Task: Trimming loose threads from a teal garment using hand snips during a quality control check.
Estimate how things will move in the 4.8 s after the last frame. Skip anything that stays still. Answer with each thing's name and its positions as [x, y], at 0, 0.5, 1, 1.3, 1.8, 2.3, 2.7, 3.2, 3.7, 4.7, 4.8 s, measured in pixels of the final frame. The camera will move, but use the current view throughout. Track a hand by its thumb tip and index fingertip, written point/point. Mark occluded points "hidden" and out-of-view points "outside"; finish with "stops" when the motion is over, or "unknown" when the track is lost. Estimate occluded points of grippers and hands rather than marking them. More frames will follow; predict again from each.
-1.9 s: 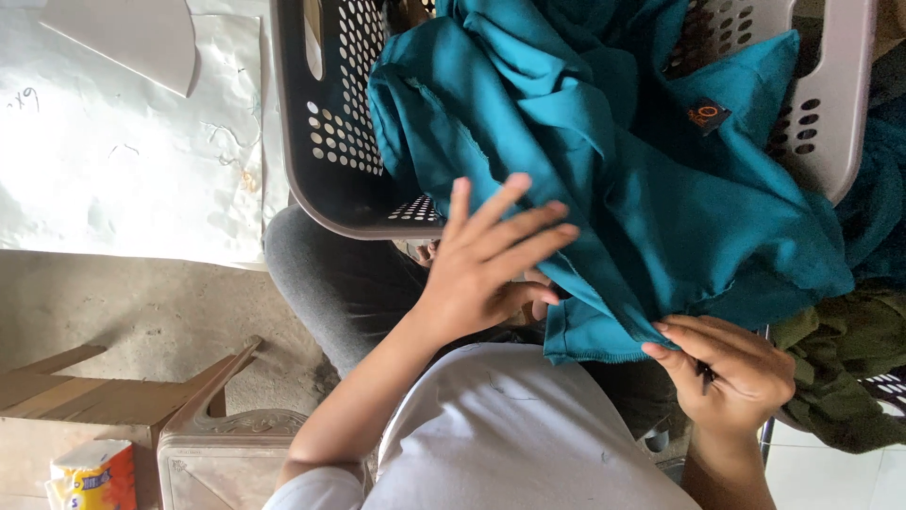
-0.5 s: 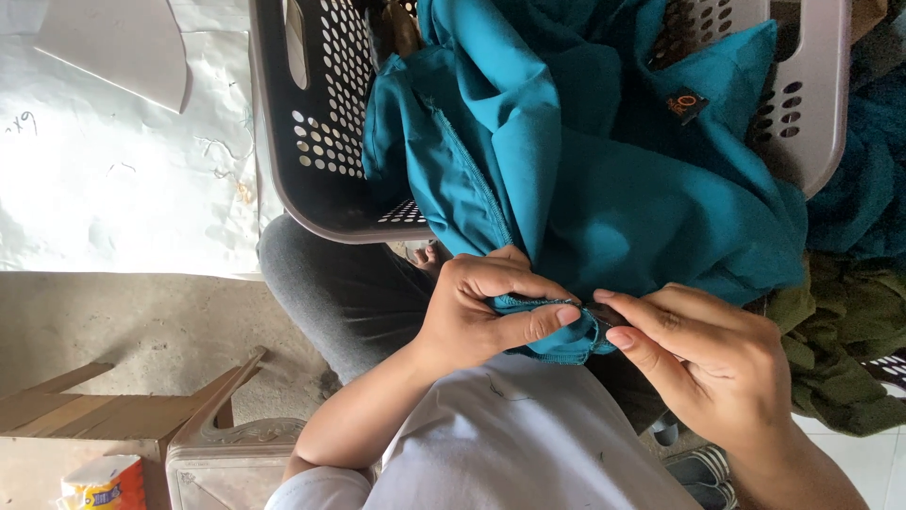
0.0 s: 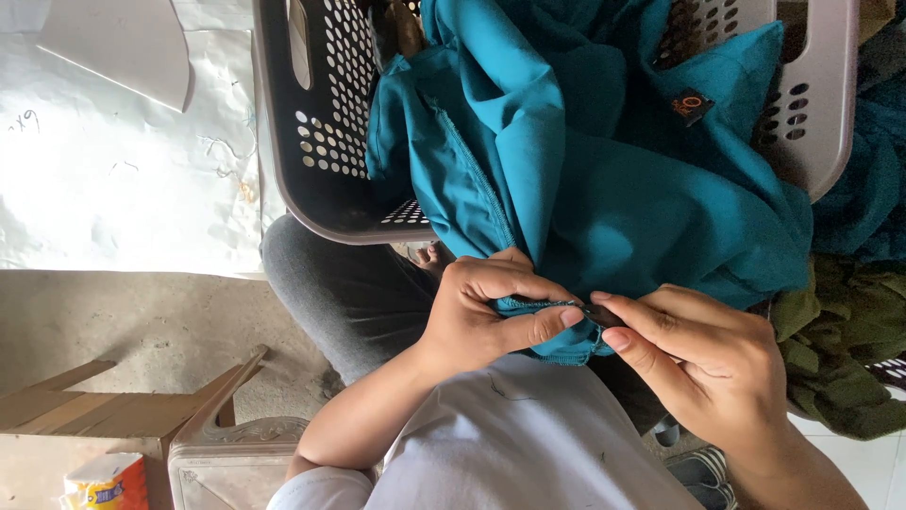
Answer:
black thread snips: [610, 317] [611, 318] [607, 316] [606, 313] [603, 314] [603, 315] [603, 320] [606, 320] [592, 322] [686, 277] [687, 269]
left hand: [574, 318]/[573, 306] [575, 319]/[574, 307] [574, 318]/[571, 305] [575, 319]/[570, 305] [574, 325]/[570, 311] [573, 334]/[573, 318] [573, 336]/[578, 319] [571, 336]/[576, 319] [570, 340]/[577, 320] [540, 248]/[484, 288] [539, 248]/[486, 289]
right hand: [615, 330]/[599, 297] [612, 335]/[602, 294] [613, 330]/[598, 296] [612, 327]/[596, 290] [608, 330]/[591, 292] [611, 323]/[589, 301] [606, 331]/[584, 305] [612, 331]/[596, 304] [594, 332]/[581, 304] [623, 284]/[669, 304] [632, 276]/[670, 291]

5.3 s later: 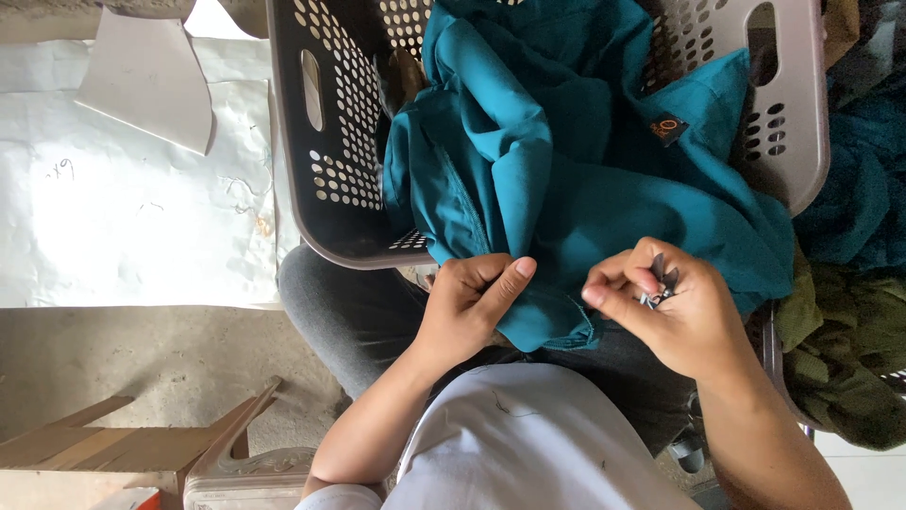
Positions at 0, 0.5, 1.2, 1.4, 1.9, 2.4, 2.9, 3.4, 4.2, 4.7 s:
teal garment: [582, 187] [580, 188] [567, 186] [562, 185] [553, 184] [535, 188] stops
black thread snips: [660, 283] [665, 317] [693, 295] [690, 289] [661, 375] [621, 346] [585, 369] [564, 379] [557, 374] [593, 366]
left hand: [530, 264]/[479, 301] [521, 247]/[496, 285] [558, 362]/[533, 312] [539, 341]/[533, 336] [548, 352]/[552, 340] [516, 357]/[539, 351] [498, 371]/[523, 381] [505, 358]/[521, 371] [505, 358]/[525, 368] [527, 368]/[525, 351]
right hand: [594, 292]/[651, 302] [620, 304]/[664, 315] [636, 287]/[672, 296] [633, 288]/[672, 291] [572, 327]/[642, 366] [619, 356]/[606, 365] [568, 387]/[552, 329] [561, 401]/[549, 349] [560, 388]/[555, 358] [584, 376]/[566, 331]

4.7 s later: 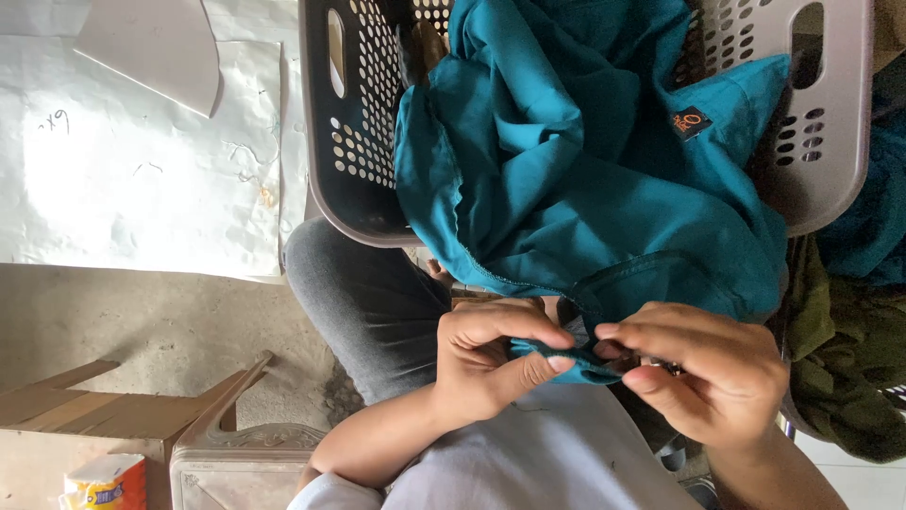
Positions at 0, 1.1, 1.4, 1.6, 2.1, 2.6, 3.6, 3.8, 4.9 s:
black thread snips: [637, 364] [653, 336] [651, 331] [658, 326] [614, 363] [609, 358] [610, 355] [607, 353] [601, 354]
left hand: [571, 362]/[569, 344] [561, 329]/[598, 336] [557, 337]/[578, 340] [576, 350]/[579, 347] [563, 340]/[568, 365] [562, 342]/[572, 355] [567, 344]/[568, 365] [568, 343]/[575, 363] [568, 348]/[574, 360]
right hand: [629, 374]/[607, 326] [608, 352]/[613, 290] [613, 326]/[616, 286] [622, 324]/[633, 282] [609, 370]/[625, 351] [611, 367]/[619, 346] [608, 363]/[629, 344] [604, 365]/[623, 343] [598, 360]/[611, 339]

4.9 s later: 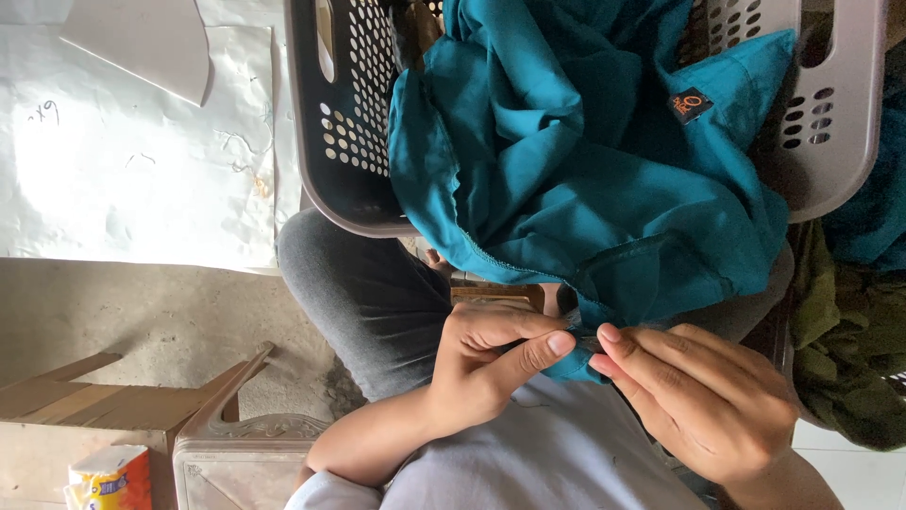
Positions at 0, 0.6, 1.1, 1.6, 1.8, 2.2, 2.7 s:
teal garment: [589, 166] [591, 168] [599, 171] [607, 177] stops
black thread snips: [600, 347] [695, 345] [683, 313] [671, 302] [716, 293] [638, 369] [630, 365]
left hand: [565, 342]/[571, 354] [573, 340]/[530, 370] [569, 329]/[581, 342] [606, 387]/[598, 335] [603, 373]/[598, 350] [606, 377]/[615, 366] [609, 374]/[610, 368]
right hand: [597, 353]/[610, 332] [645, 429]/[658, 282] [621, 303]/[660, 272] [612, 316]/[634, 257] [664, 306]/[685, 258] [655, 369]/[628, 364] [636, 369]/[617, 362]

